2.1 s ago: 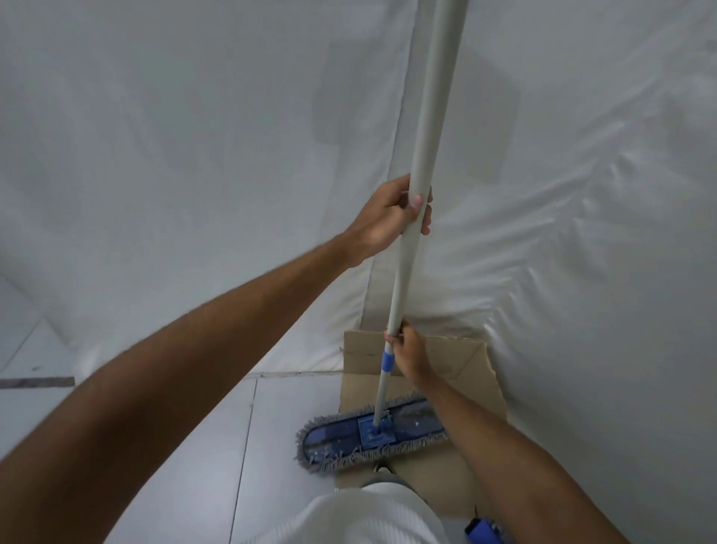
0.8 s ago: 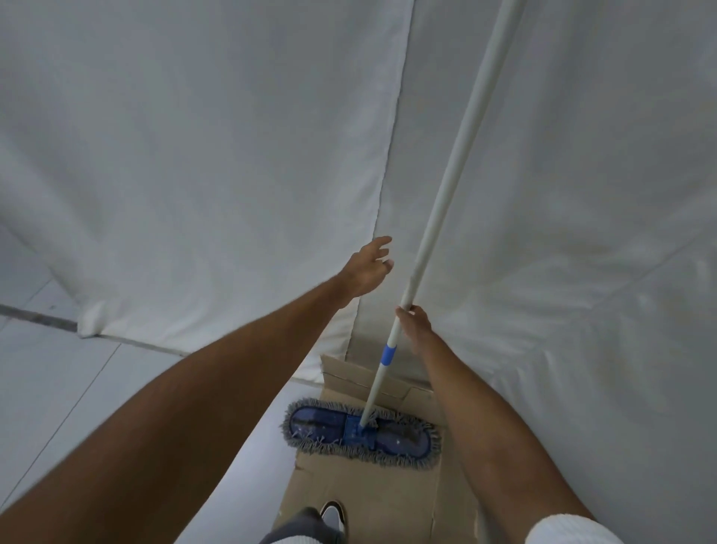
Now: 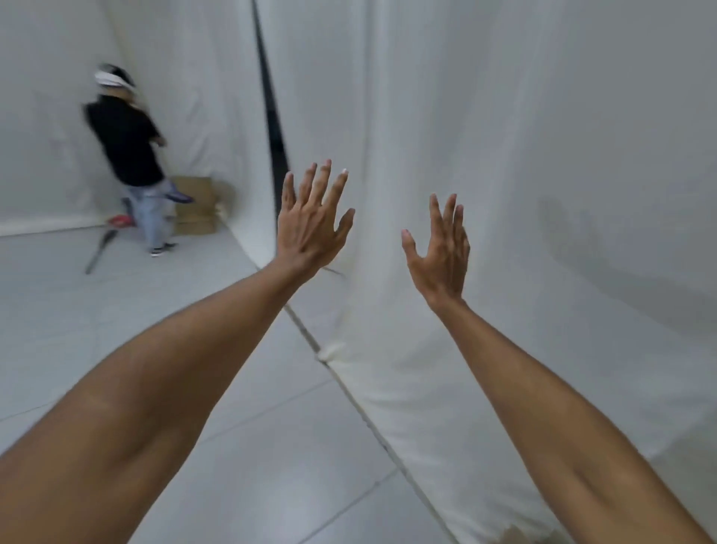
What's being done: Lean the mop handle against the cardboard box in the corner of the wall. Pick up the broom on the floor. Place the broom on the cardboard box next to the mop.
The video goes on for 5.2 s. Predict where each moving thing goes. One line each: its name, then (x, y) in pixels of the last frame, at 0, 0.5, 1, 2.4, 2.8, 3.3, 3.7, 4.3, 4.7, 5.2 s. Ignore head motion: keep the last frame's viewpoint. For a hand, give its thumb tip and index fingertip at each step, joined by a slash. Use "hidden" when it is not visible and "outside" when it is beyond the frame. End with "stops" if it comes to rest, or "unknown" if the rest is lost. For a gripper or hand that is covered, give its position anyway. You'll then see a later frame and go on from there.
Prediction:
straw broom with striped grip: hidden outside outside outside outside (65, 187) (252, 281) outside outside outside
left hand: (349, 213)/(339, 177) outside outside outside outside (13, 182)/(31, 185) (204, 253)/(220, 255) (407, 506)/(417, 512) outside outside
right hand: (408, 233)/(437, 198) (38, 233)/(51, 186) outside (8, 421)/(3, 419) outside (179, 210)/(177, 192) (406, 377)/(403, 339) outside outside outside

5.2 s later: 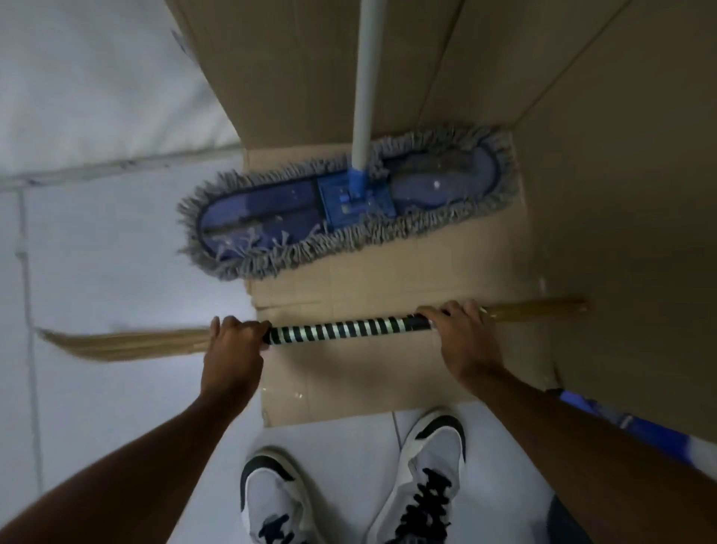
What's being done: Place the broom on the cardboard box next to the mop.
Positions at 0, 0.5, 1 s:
straw broom with striped grip: (322, 332) (322, 318) (328, 310)
left hand: (243, 350)/(266, 339) (262, 330)/(273, 306) (280, 237)/(246, 182)
right hand: (448, 327)/(421, 308) (426, 326)/(412, 292) (410, 261)/(420, 184)

